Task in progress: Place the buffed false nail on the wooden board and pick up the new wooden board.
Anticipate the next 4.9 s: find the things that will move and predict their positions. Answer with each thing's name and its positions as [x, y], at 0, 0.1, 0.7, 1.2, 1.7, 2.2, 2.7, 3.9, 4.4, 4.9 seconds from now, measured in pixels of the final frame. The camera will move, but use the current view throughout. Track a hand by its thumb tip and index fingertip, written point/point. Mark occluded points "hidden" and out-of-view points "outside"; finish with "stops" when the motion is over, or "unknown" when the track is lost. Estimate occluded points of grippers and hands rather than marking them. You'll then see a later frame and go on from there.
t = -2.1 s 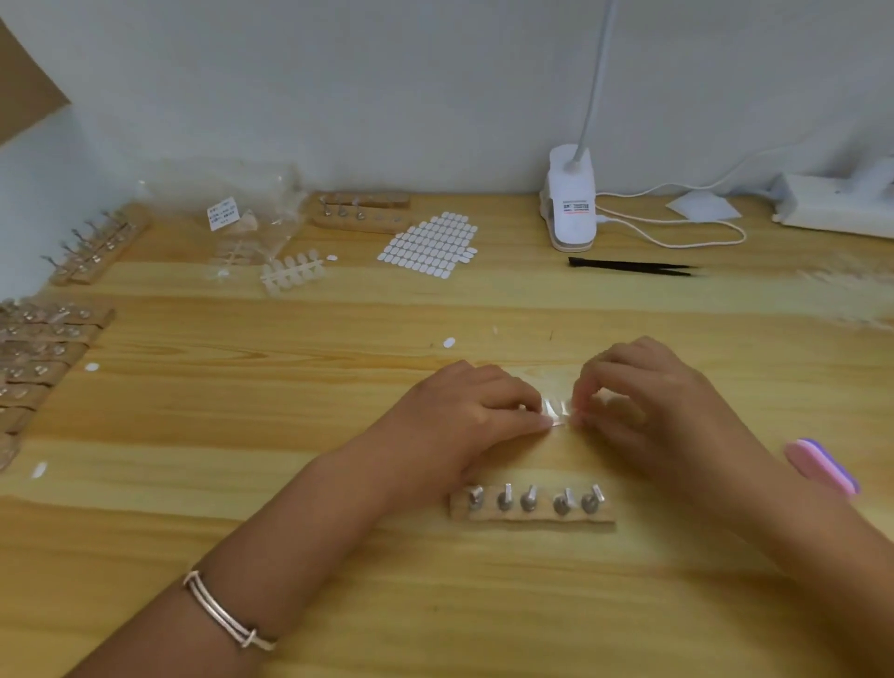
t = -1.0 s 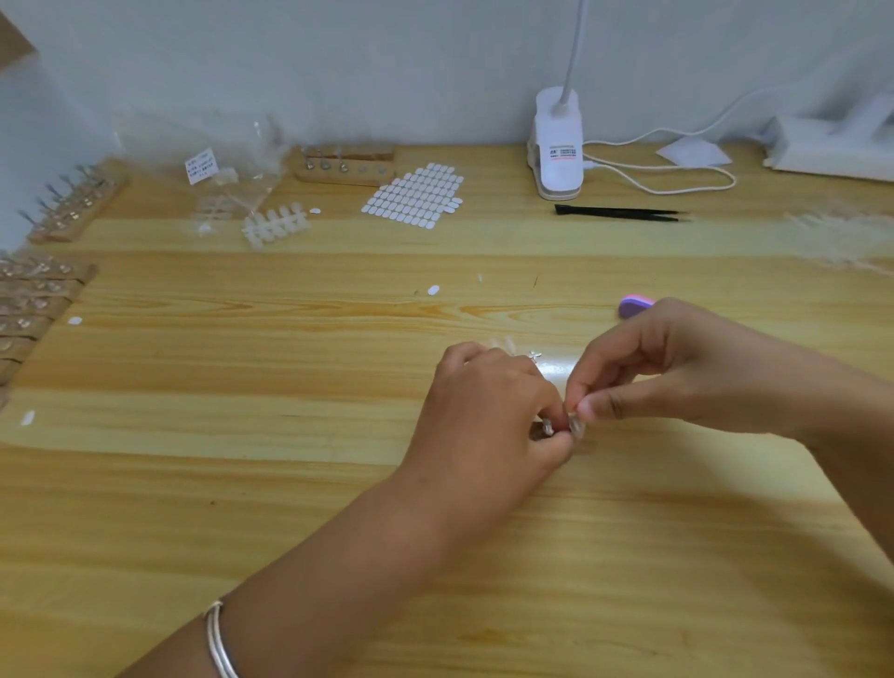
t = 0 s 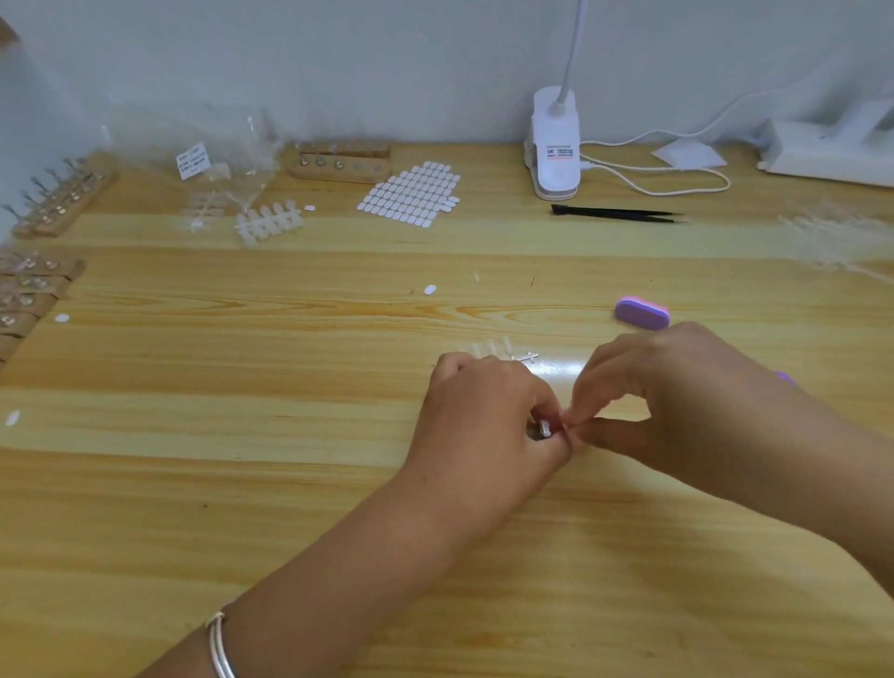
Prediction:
clear false nail: [507, 345] [507, 345] [509, 347] [510, 348] [560, 381] [543, 424] stops
clear false nail: [492, 348] [492, 348] [492, 348] [492, 348] [492, 348] [492, 348] [492, 348] [492, 348] [497, 351] [526, 387]
clear plastic nail-tip sprue: [517, 359] [517, 359] [517, 359] [509, 361] [502, 362] [511, 354] [511, 354] [511, 354] [473, 361] [498, 365]
left hand: [591, 415]/[567, 424] [587, 415]/[565, 425] [604, 421]/[559, 403] [504, 354]/[516, 369] [565, 475]/[527, 364] [557, 434]/[542, 436] [560, 436]/[547, 434] [562, 443]/[550, 432] [552, 434]/[516, 373] [527, 468]/[514, 384]
right hand: [552, 424]/[543, 426] [544, 413]/[531, 421] [547, 335]/[538, 336] [515, 355]/[511, 345] [550, 383]/[564, 386] [547, 424]/[546, 426] [539, 420]/[548, 422] [524, 423]/[532, 427] [494, 358]/[493, 349] [530, 399]/[530, 392]

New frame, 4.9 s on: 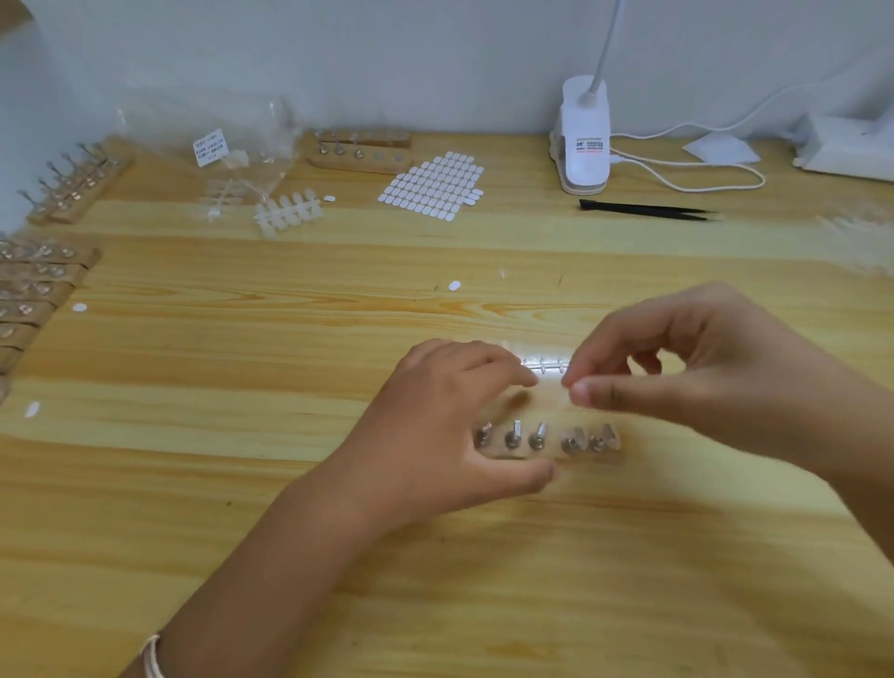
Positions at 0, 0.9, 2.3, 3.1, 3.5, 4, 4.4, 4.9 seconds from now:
small clear false nail: hidden hidden hidden hidden hidden [491, 353] [498, 359] [501, 403]
clear false nail: [567, 393] [537, 431] stops
clear false nail: hidden [505, 348] [544, 370] [517, 432] [518, 436] [518, 427] stops
clear plastic nail-tip sprue: [534, 368] [519, 365] [516, 359] [501, 363] [501, 363] [475, 357] [481, 358] [529, 369]
left hand: [562, 474]/[546, 386] [549, 440]/[538, 431] [528, 457]/[529, 380] [528, 440]/[518, 424] [532, 440]/[519, 425] [526, 444]/[514, 368] [527, 439]/[515, 357] [496, 453]/[513, 366]
right hand: [573, 406]/[572, 398] [535, 435]/[538, 435] [541, 372]/[546, 374] [513, 422]/[508, 424] [509, 421]/[508, 429] [501, 353]/[483, 340] [506, 361]/[500, 361] [500, 406]/[502, 402]

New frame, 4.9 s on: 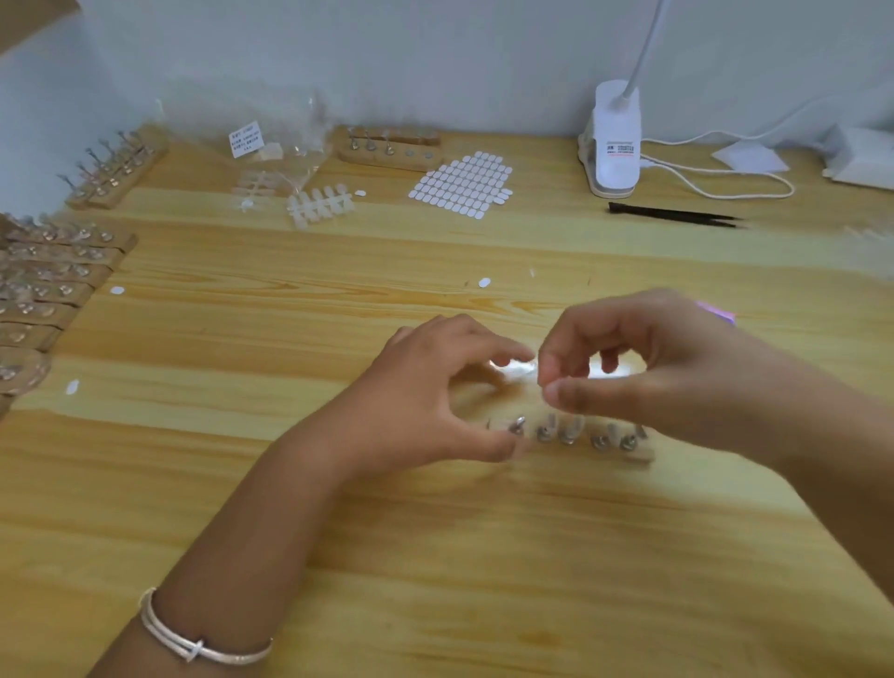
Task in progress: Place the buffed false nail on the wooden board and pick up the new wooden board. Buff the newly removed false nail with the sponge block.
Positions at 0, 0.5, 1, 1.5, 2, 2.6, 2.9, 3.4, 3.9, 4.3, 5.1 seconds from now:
pink and purple sponge buffer: [717, 313] [717, 313] [717, 313] [717, 313] [717, 313] [710, 316] [708, 344] [733, 437] [696, 426] [715, 408] [784, 480]
small metal nail stand: [517, 428] [519, 425] [518, 429] [519, 429] [520, 433] [526, 433] [570, 421] [671, 453] [662, 454] [656, 460] [677, 481]
small clear false nail: [542, 396] [521, 417] [520, 420] [519, 422] [518, 426] [525, 427] [569, 411] [665, 435] [657, 436] [649, 443] [670, 464]
left hand: [532, 445]/[548, 362] [530, 444]/[523, 422] [523, 443]/[519, 421] [526, 442]/[519, 420] [529, 441]/[523, 424] [523, 434]/[517, 432] [582, 437]/[582, 406] [680, 477]/[681, 415] [664, 465]/[686, 399] [667, 482]/[673, 414] [694, 496]/[705, 439]
right hand: [541, 399]/[543, 394] [518, 413]/[516, 410] [515, 413]/[508, 411] [515, 414]/[505, 412] [520, 425]/[502, 421] [703, 326]/[691, 312] [695, 350]/[691, 340] [776, 455]/[727, 402] [702, 450]/[694, 396] [697, 427]/[716, 399] [692, 468]/[686, 461]

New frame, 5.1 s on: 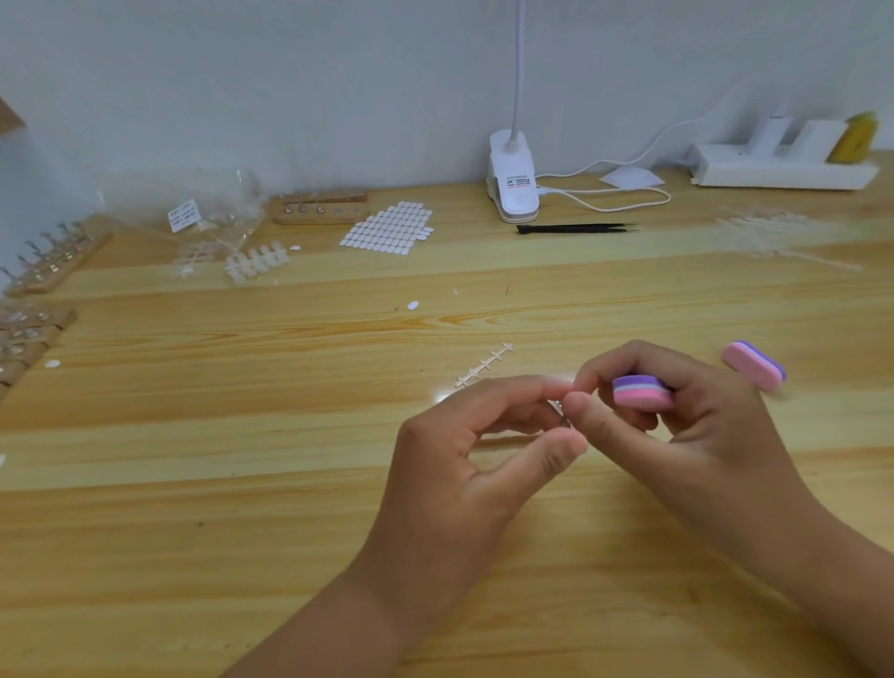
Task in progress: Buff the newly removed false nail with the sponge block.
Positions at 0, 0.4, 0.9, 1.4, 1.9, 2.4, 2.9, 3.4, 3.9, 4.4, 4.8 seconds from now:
pink and purple sponge buffer: [643, 393] [647, 392] [598, 361] [570, 394] [593, 358] [587, 366] [593, 376] [602, 374] [604, 375] [580, 394] [587, 362]
small metal nail stand: [563, 417] [566, 418] [554, 419] [555, 423] [553, 412] [550, 403] [557, 407] [561, 404] [563, 409] [562, 415] [504, 368]
small clear false nail: [560, 407] [566, 397] [559, 402] [557, 398] [556, 394] [548, 386] [556, 385] [561, 384] [564, 389] [565, 397] [509, 348]
left hand: [583, 429]/[583, 377] [584, 442]/[573, 382] [573, 439]/[574, 401] [574, 429]/[579, 376] [566, 430]/[565, 391] [559, 413]/[555, 348] [576, 421]/[572, 350] [569, 413]/[573, 353] [574, 413]/[582, 366] [577, 422]/[584, 353] [518, 381]/[524, 328]
right hand: [575, 404]/[577, 404] [599, 392]/[573, 390] [605, 381]/[571, 338] [590, 392]/[581, 355] [593, 379]/[592, 327] [591, 396]/[582, 340] [588, 398]/[604, 346] [590, 400]/[622, 350] [590, 395]/[611, 343] [573, 408]/[581, 368] [595, 387]/[594, 346]

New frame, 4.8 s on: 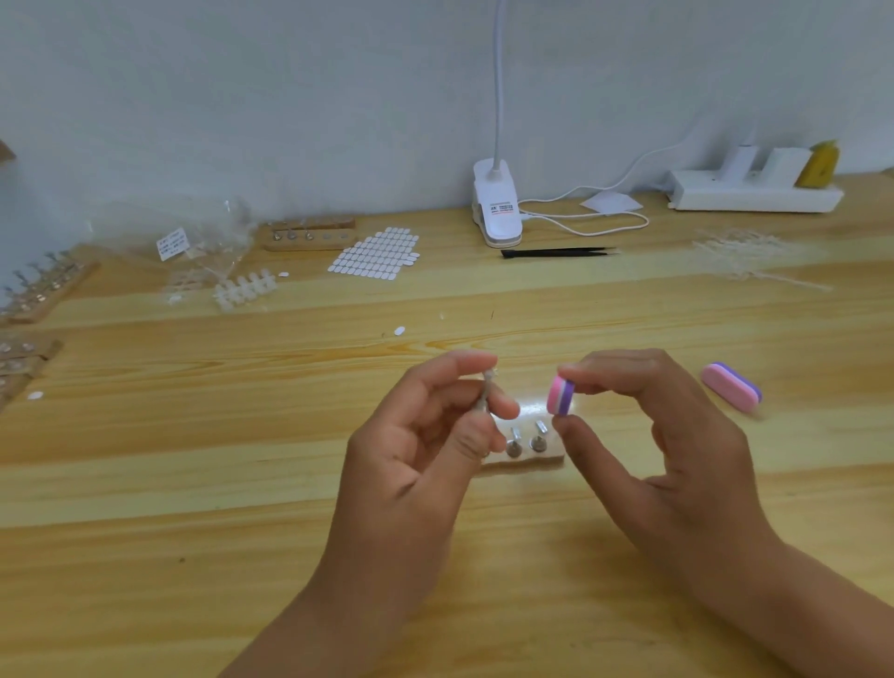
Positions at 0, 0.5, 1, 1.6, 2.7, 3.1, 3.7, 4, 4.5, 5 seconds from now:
pink and purple sponge buffer: [560, 396] [554, 409] [570, 409] [567, 394] [550, 418] [540, 453] [551, 426] [547, 438] [542, 442] [534, 472]
small metal nail stand: [483, 400] [538, 437] [537, 435] hidden hidden hidden hidden hidden hidden hidden
small clear false nail: [487, 380] [538, 416] [542, 416] [487, 426] [517, 429] [518, 433] [520, 431] [518, 432] [519, 438] hidden
left hand: [497, 412]/[502, 361] [539, 440]/[544, 384] [543, 441]/[553, 386] [488, 428]/[527, 437] [509, 432]/[532, 487] [522, 435]/[528, 496] [512, 434]/[528, 492] [510, 430]/[523, 490] [521, 440]/[525, 497] [525, 435]/[539, 494]
right hand: [573, 416]/[570, 376] [571, 415]/[577, 369] [571, 422]/[581, 384] [571, 408]/[582, 370] [577, 407]/[562, 380] [569, 430]/[535, 403] [576, 414]/[535, 397] [575, 419]/[534, 404] [585, 416]/[539, 398] [574, 438]/[534, 421]

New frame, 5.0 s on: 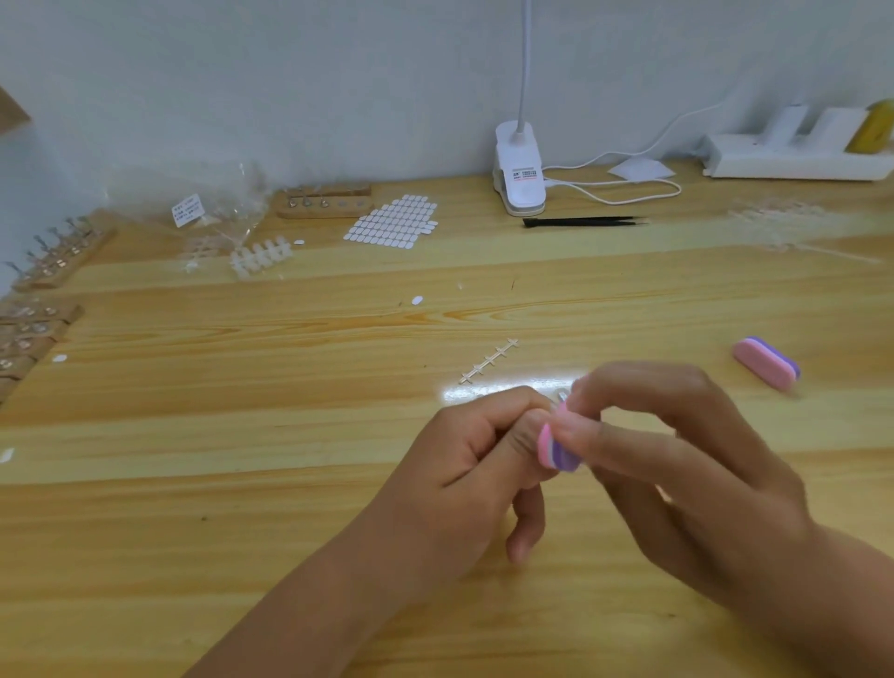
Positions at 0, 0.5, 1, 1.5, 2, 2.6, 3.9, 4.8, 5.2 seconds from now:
pink and purple sponge buffer: [559, 442] [566, 413] [567, 395] [567, 390] [549, 422] [557, 414] [563, 421] [557, 438] [594, 374]
small clear false nail: hidden hidden hidden [538, 407] hidden hidden hidden hidden [427, 333]
left hand: [551, 404]/[564, 465] [562, 417]/[576, 418] [551, 421]/[568, 413] [548, 421]/[559, 400] [554, 415]/[554, 395] [552, 411]/[558, 388] [551, 402]/[569, 425] [536, 406]/[550, 465] [431, 344]/[445, 349]
right hand: [601, 409]/[561, 389] [609, 394]/[565, 360] [608, 388]/[558, 358] [611, 382]/[566, 349] [589, 406]/[546, 371] [593, 403]/[562, 370] [601, 402]/[566, 375] [592, 416]/[564, 379] [616, 372]/[595, 338]

